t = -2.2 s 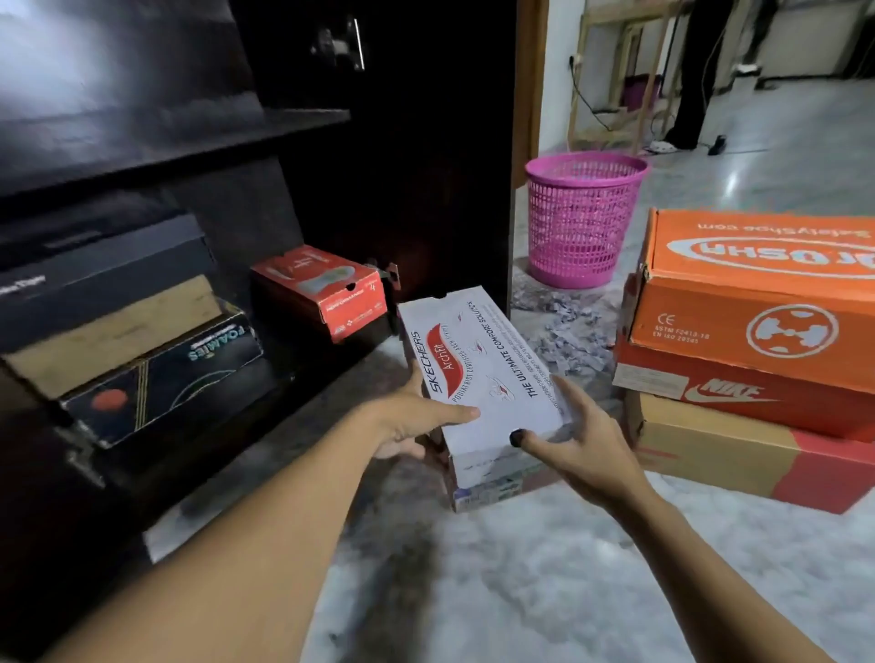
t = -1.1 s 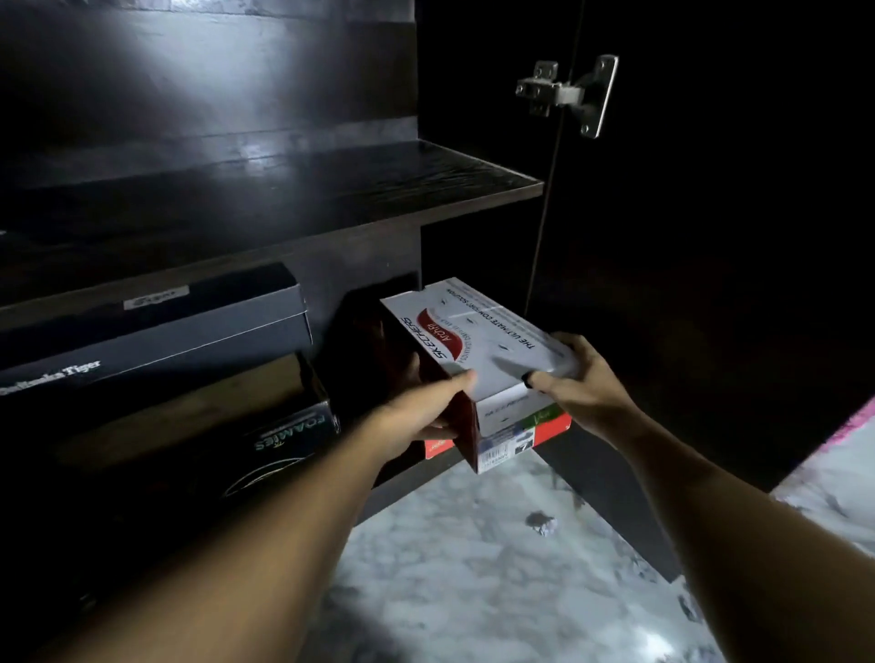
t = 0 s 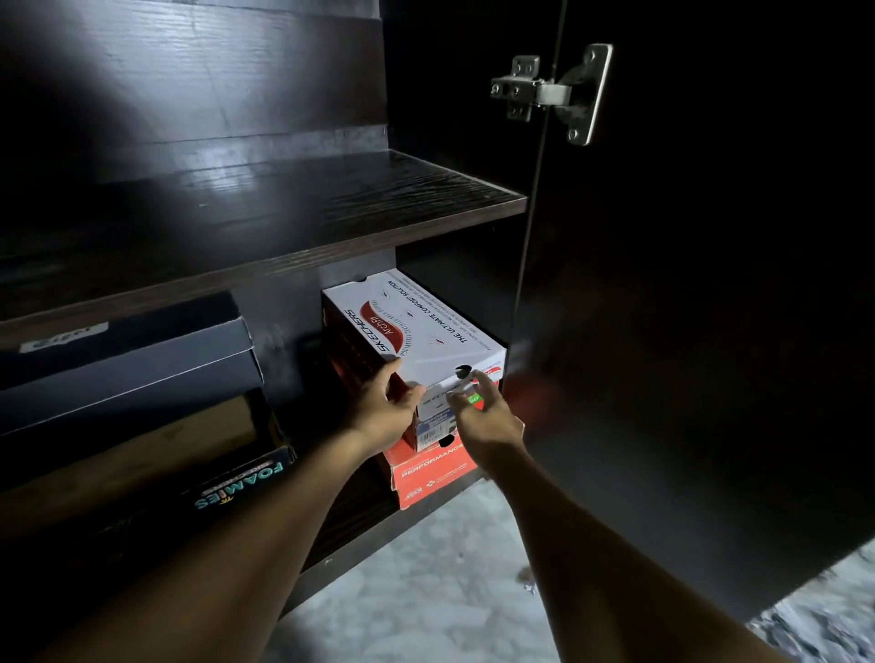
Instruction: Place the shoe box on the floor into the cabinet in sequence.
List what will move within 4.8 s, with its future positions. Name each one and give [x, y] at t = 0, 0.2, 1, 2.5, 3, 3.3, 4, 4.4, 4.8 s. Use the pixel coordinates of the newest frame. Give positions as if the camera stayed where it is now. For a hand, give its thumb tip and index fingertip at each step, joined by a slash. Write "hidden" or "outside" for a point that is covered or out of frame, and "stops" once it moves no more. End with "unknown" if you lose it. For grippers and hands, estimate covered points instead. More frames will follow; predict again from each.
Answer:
white Skechers Kids shoe box: [410, 353] [411, 352] [410, 381] stops
left hand: [423, 384]/[400, 356] [425, 385]/[410, 369] outside outside unknown
right hand: [455, 400]/[460, 382] [463, 392]/[478, 374] outside unknown

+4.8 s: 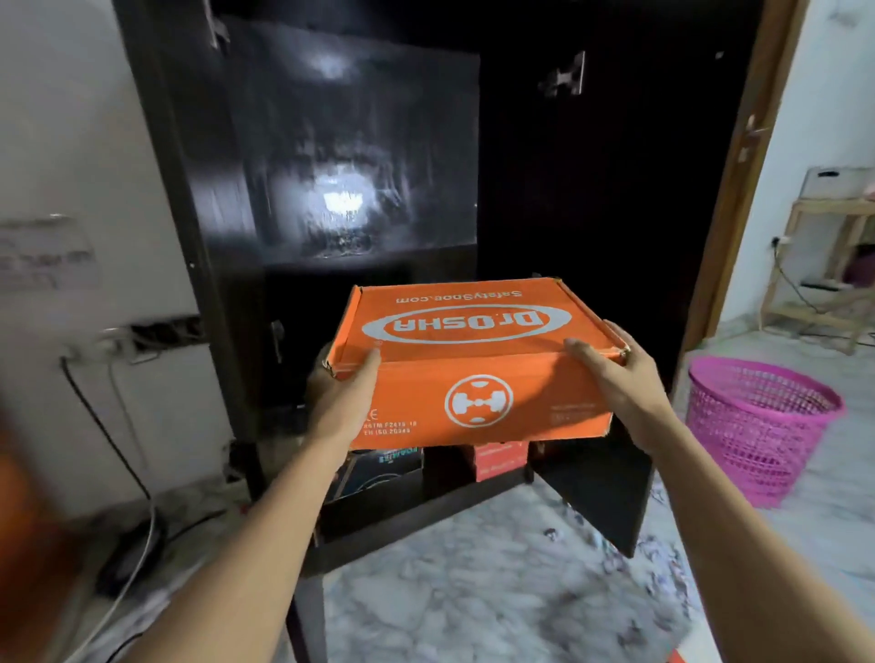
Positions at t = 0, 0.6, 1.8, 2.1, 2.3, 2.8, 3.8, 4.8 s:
orange Dr.OSHA shoe box: [472, 358] [409, 323] [364, 303] [352, 317] stops
red Nike shoe box: outside outside outside outside outside outside outside [539, 370]
left hand: [376, 346]/[355, 352] [362, 329]/[314, 322] [364, 320]/[343, 306] [450, 377]/[457, 377] [538, 437]/[546, 435] outside outside/[688, 661] [440, 369]/[409, 345]
right hand: [569, 341]/[600, 319] [473, 306]/[481, 301] [449, 308]/[449, 300] [492, 365]/[495, 360] [577, 444]/[580, 434] outside outside [618, 412]/[688, 375]

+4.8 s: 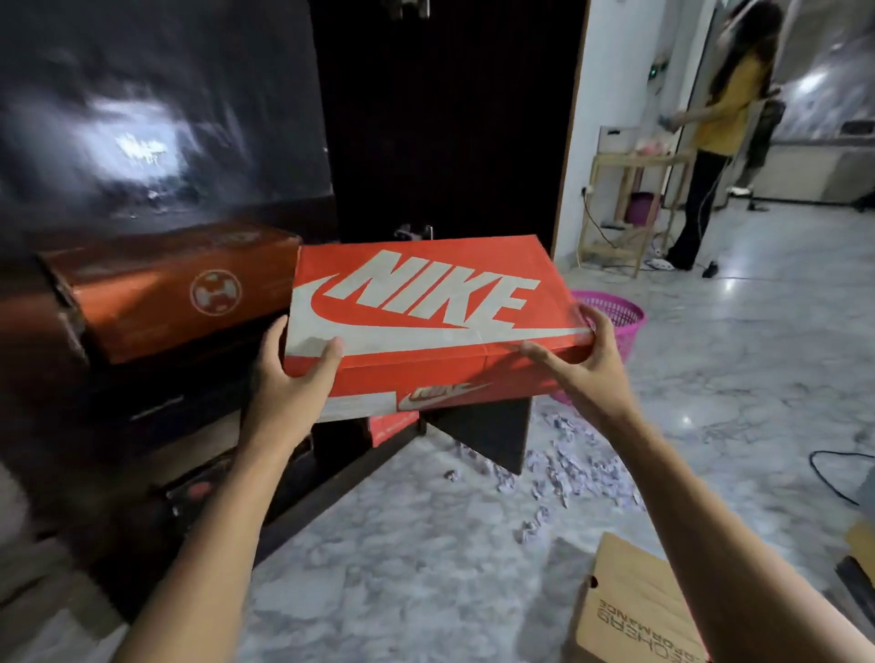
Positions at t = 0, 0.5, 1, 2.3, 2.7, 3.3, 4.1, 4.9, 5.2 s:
red Nike shoe box: [437, 321] [270, 213] [220, 210] [220, 218] stops
tan and red Skechers shoe box: [643, 608] [643, 608] [643, 608] [643, 608] [643, 608] [643, 608] outside [617, 469] [521, 343]
left hand: [334, 335]/[288, 312] [162, 216]/[99, 221] [178, 219]/[118, 187] [290, 279]/[288, 273] [444, 385]/[443, 375] [635, 640]/[616, 600] [611, 651]/[578, 631] [512, 469]/[461, 432] [433, 352]/[376, 319]
right hand: [524, 348]/[572, 304] [354, 206]/[394, 182] [275, 206]/[316, 186] [334, 267]/[348, 251] [482, 376]/[495, 352] [711, 659]/[737, 647] outside [635, 493]/[670, 468] [575, 369]/[606, 345]

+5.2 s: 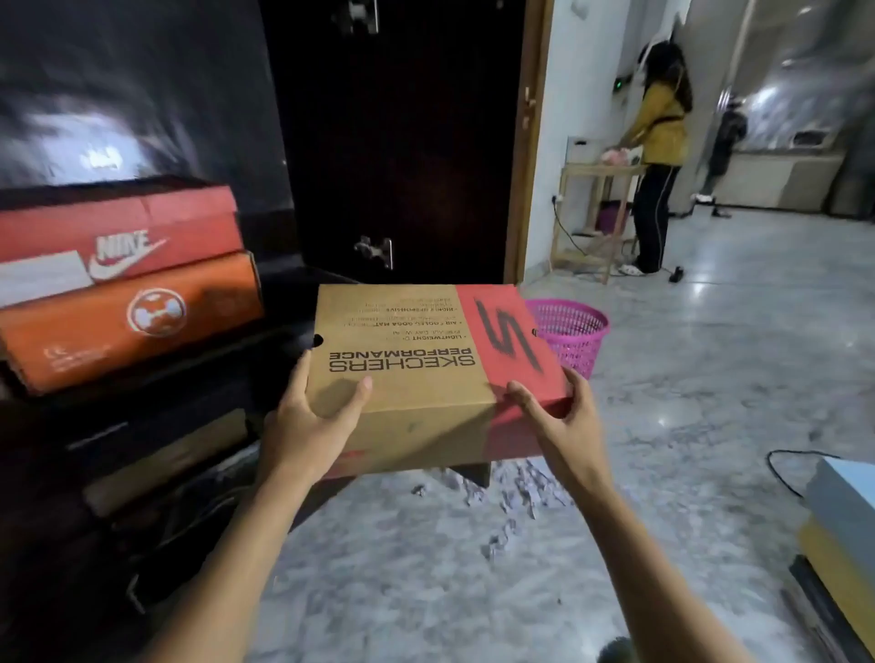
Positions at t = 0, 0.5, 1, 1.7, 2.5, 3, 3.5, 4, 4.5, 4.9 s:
tan and red Skechers shoe box: [435, 372] [280, 229] [167, 182] [81, 179] [178, 171] stops
light blue Veranevada shoe box: [845, 506] [845, 506] [845, 506] [845, 506] [845, 506] [845, 506] [845, 506] [845, 506] outside outside
yellow Lace Lynelle shoe box: [841, 574] [841, 574] [841, 574] [841, 574] [841, 574] [841, 574] [841, 574] [841, 574] outside outside
black GoWalk shoe box: [823, 622] [823, 622] [823, 622] [823, 622] [823, 622] [823, 622] [823, 622] [823, 622] outside outside
left hand: [369, 376]/[314, 342] [183, 194]/[111, 177] [37, 100]/outside [23, 158]/outside [258, 259]/[261, 256] [486, 391]/[487, 390] [821, 590]/[810, 585] outside outside outside
right hand: [513, 389]/[549, 362] [364, 196]/[393, 190] [239, 129]/[274, 126] [176, 165]/[201, 140] [306, 263]/[317, 251] [512, 408]/[521, 394] [871, 630]/outside outside outside outside

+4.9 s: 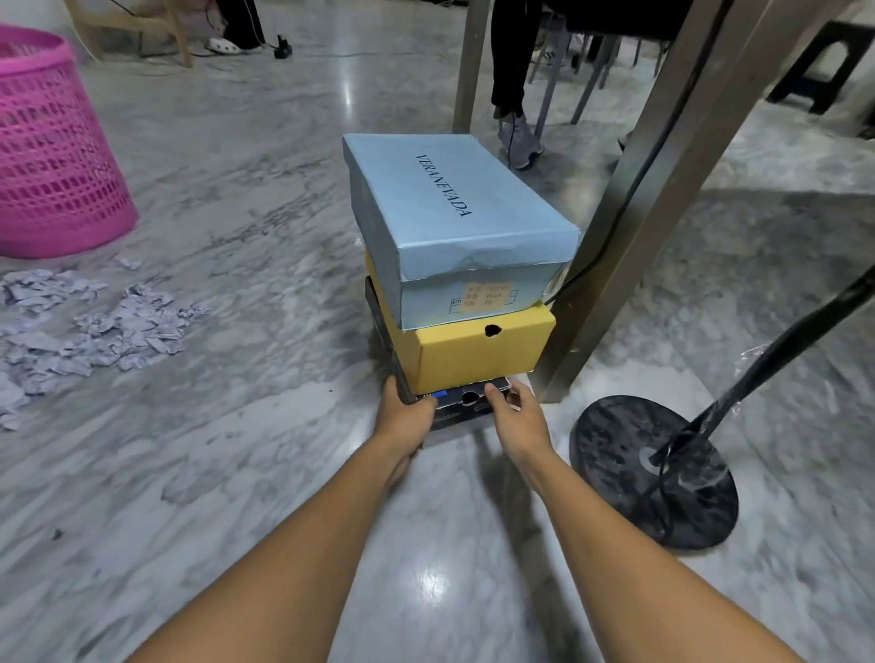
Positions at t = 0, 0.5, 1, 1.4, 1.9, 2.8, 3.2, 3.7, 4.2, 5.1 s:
light blue Veranevada shoe box: [458, 226] [404, 258] [191, 330] outside outside hidden hidden hidden hidden hidden
yellow Lace Lynelle shoe box: [462, 339] [415, 390] [227, 513] outside hidden hidden hidden hidden hidden hidden
black GoWalk shoe box: [451, 396] [393, 467] [195, 627] outside outside stops
left hand: [430, 400]/[415, 371] [362, 457]/[350, 414] [154, 609]/[142, 566] outside outside unknown
right hand: [489, 384]/[501, 379] [425, 441]/[487, 414] [234, 578]/[331, 504] [56, 657]/[180, 541] outside/[24, 376] unknown

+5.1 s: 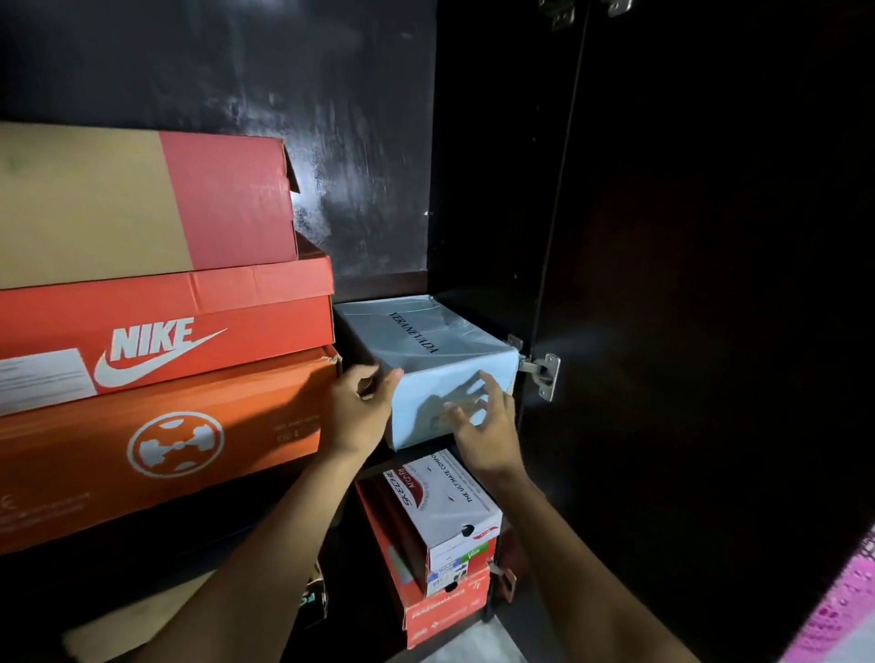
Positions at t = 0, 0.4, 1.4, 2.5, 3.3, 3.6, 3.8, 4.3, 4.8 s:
light blue Veranevada shoe box: [431, 366] [431, 378] outside stops
left hand: [399, 374]/[384, 373] [406, 376]/[397, 374] outside outside outside unknown
right hand: [451, 402]/[476, 371] [487, 419]/[507, 387] outside unknown

